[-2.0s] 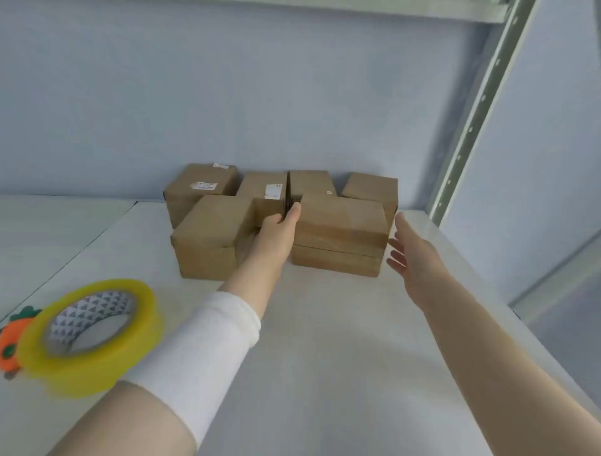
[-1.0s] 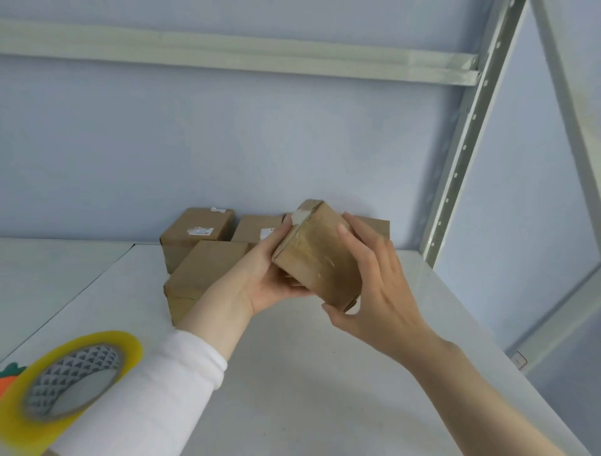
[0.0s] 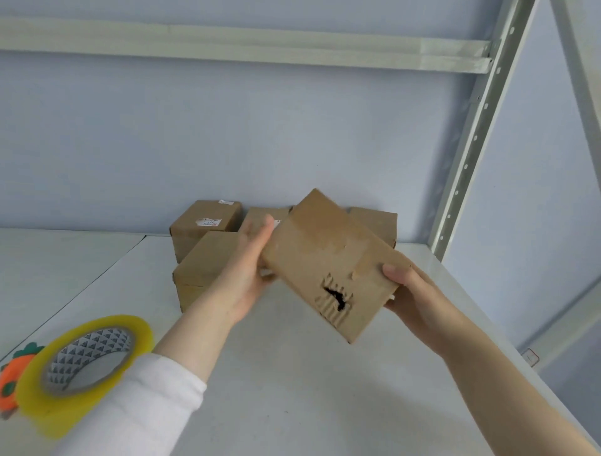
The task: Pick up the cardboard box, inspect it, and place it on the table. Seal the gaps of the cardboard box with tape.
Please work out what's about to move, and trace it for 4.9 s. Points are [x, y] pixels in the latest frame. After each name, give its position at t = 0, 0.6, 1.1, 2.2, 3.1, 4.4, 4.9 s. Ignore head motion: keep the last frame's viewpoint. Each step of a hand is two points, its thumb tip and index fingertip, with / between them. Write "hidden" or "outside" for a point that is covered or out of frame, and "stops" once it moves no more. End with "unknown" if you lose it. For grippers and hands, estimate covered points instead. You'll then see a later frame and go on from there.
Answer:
brown cardboard box with a hole: [331, 265] [333, 294] [310, 302] [298, 327] stops
yellow tape roll: [86, 373] [86, 373] [86, 373] [85, 384] [112, 355] [150, 353] [154, 350]
orange carrot-shaped cutter: [15, 378] [15, 378] [15, 378] [15, 378] [35, 292] [226, 259] [376, 354]
left hand: [279, 216]/[279, 216] [292, 248]/[300, 248] [284, 261]/[294, 271] outside/[5, 334] [55, 332]/[67, 309] [164, 286]/[151, 300] [174, 285]/[164, 294]
right hand: [379, 269]/[358, 252] [368, 273]/[351, 259] [351, 281]/[337, 266] outside/[37, 330] [51, 285]/[59, 279] [246, 226]/[249, 232] [370, 329]/[367, 332]

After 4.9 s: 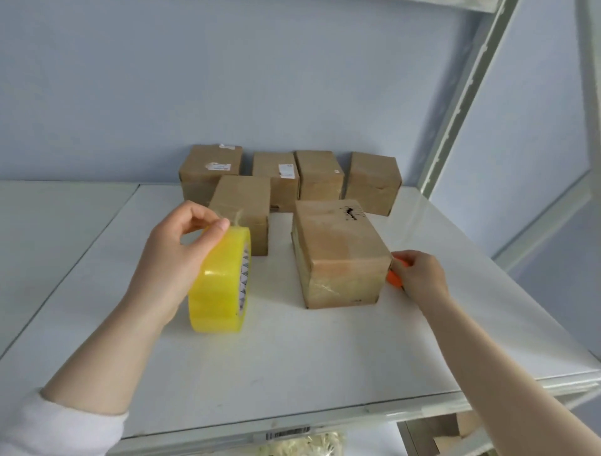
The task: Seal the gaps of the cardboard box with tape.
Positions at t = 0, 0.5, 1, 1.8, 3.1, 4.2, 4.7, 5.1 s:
yellow tape roll: [221, 278] [255, 199] [375, 187] [353, 173] [363, 176] [366, 177] [377, 190] [392, 213]
left hand: [228, 220]/[224, 227] [235, 114]/[227, 127] [354, 110]/[345, 110] [333, 168]/[339, 170] [343, 197]/[346, 198] [337, 197]/[333, 202] [334, 200]/[327, 212] [336, 198]/[327, 204]
right hand: [387, 256]/[383, 258] [286, 236]/[285, 208] [393, 189]/[376, 182] [369, 156]/[349, 155] [368, 166]/[357, 172] [368, 171]/[360, 172] [382, 191]/[368, 192] [392, 229]/[377, 229]

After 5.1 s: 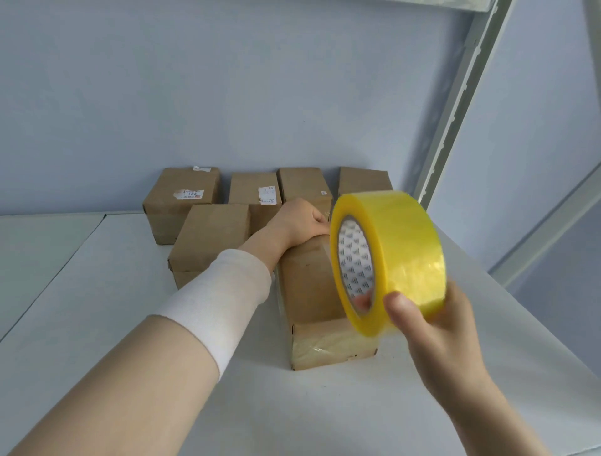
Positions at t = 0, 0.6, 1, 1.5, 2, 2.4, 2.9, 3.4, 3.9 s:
brown cardboard box with a hole: [321, 303] [321, 303] [321, 303] [321, 303] [321, 303] [323, 287] [326, 256] [316, 249] [311, 249]
yellow tape roll: [387, 262] [437, 393] [429, 372] [426, 365] [424, 382] [436, 375] [395, 187] [366, 166] [398, 231]
left hand: [323, 225]/[313, 234] [361, 217]/[352, 192] [366, 248]/[364, 221] [359, 270]/[376, 248] [373, 263]/[372, 213] [326, 308]/[341, 257] [320, 202]/[316, 191] [304, 193]/[301, 194] [305, 191]/[302, 194]
right hand: [388, 297]/[369, 290] [448, 438]/[415, 396] [436, 402]/[400, 383] [421, 391]/[399, 366] [430, 397]/[401, 380] [462, 371]/[411, 355] [405, 167]/[364, 173] [379, 144]/[348, 167] [401, 279]/[395, 266]

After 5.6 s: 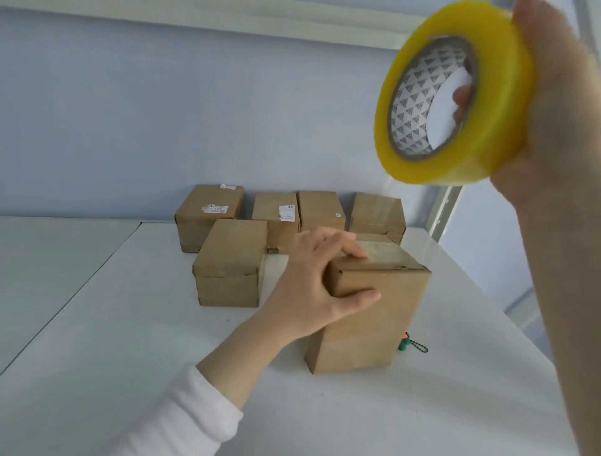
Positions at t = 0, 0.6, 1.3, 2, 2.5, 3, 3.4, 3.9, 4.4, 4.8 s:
brown cardboard box with a hole: hidden hidden [350, 325] [341, 328] [345, 319] [352, 320] [350, 285] [368, 272] [352, 274] [351, 277]
yellow tape roll: hidden hidden [369, 241] [381, 268] [438, 448] [438, 440] [440, 259] [420, 183] [415, 195] [442, 233]

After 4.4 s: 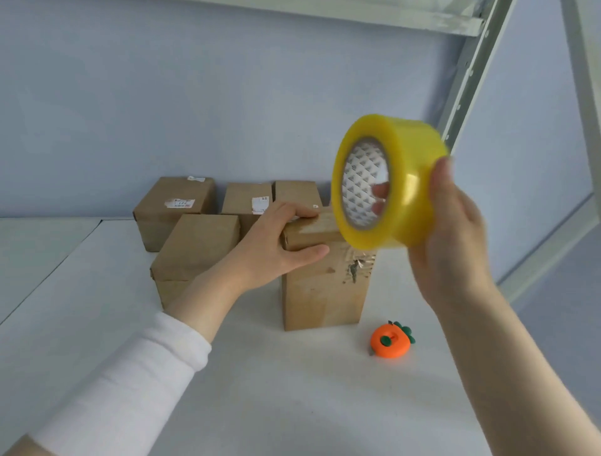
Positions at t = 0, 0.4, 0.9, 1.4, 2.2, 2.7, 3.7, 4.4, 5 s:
brown cardboard box with a hole: [326, 271] [325, 273] [319, 285] [310, 294] [307, 290] [303, 297] [304, 262] stops
yellow tape roll: [390, 182] [419, 227] [421, 258] [323, 220] [387, 365] [372, 375] [351, 358] [338, 359] [346, 358]
orange carrot-shaped cutter: [392, 340] [392, 340] [392, 340] [392, 340] [392, 340] hidden hidden [384, 271] [344, 273]
left hand: [327, 249]/[322, 215] [328, 244]/[323, 215] [313, 209]/[319, 222] [283, 233]/[281, 232] [281, 230]/[281, 232] [362, 275]/[350, 240] [324, 281]/[326, 304] [324, 289]/[327, 298] [326, 289]/[327, 296]
right hand: [427, 159]/[379, 178] [436, 250]/[416, 263] [469, 225]/[395, 250] [327, 201]/[313, 215] [416, 356]/[376, 359] [381, 350]/[358, 348] [391, 326]/[346, 349] [370, 275]/[370, 257] [327, 290]/[325, 272]

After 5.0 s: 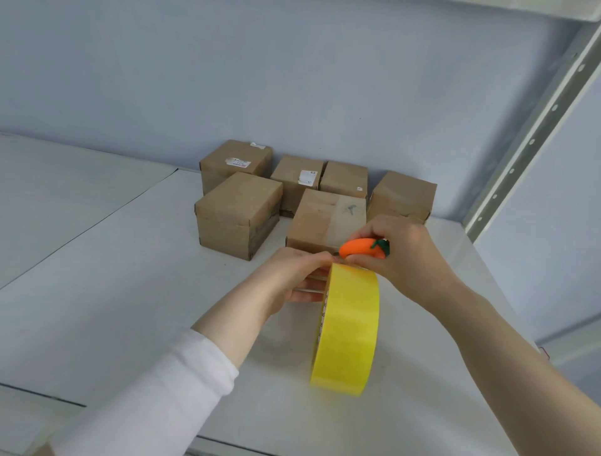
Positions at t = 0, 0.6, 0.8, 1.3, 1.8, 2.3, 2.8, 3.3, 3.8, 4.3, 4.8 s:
brown cardboard box with a hole: [326, 226] [326, 226] [326, 226] [326, 226] [326, 226] [326, 226] [324, 240] [333, 255] [339, 275] [342, 278] [346, 251]
yellow tape roll: [346, 328] [344, 329] [342, 331] [293, 304] [147, 271] [171, 262] [161, 258] [160, 244] stops
orange carrot-shaped cutter: [363, 248] [396, 244] [379, 238] [328, 204] [156, 186] [185, 192] [190, 195] stops
left hand: [343, 260]/[343, 268] [340, 260]/[343, 267] [343, 259]/[346, 265] [289, 240]/[295, 243] [143, 201]/[143, 208] [176, 207]/[135, 163] [212, 181]/[211, 169] [343, 255]/[333, 223] [331, 231]/[327, 208] [342, 215]/[341, 210] [324, 200]/[328, 199]
right hand: [342, 259]/[345, 243] [372, 251]/[375, 240] [361, 239]/[369, 227] [305, 196]/[314, 186] [136, 186]/[149, 172] [173, 181]/[177, 178] [306, 236]/[318, 205] [367, 262]/[344, 233] [357, 232]/[345, 211] [348, 222]/[347, 203] [377, 224]/[382, 213]

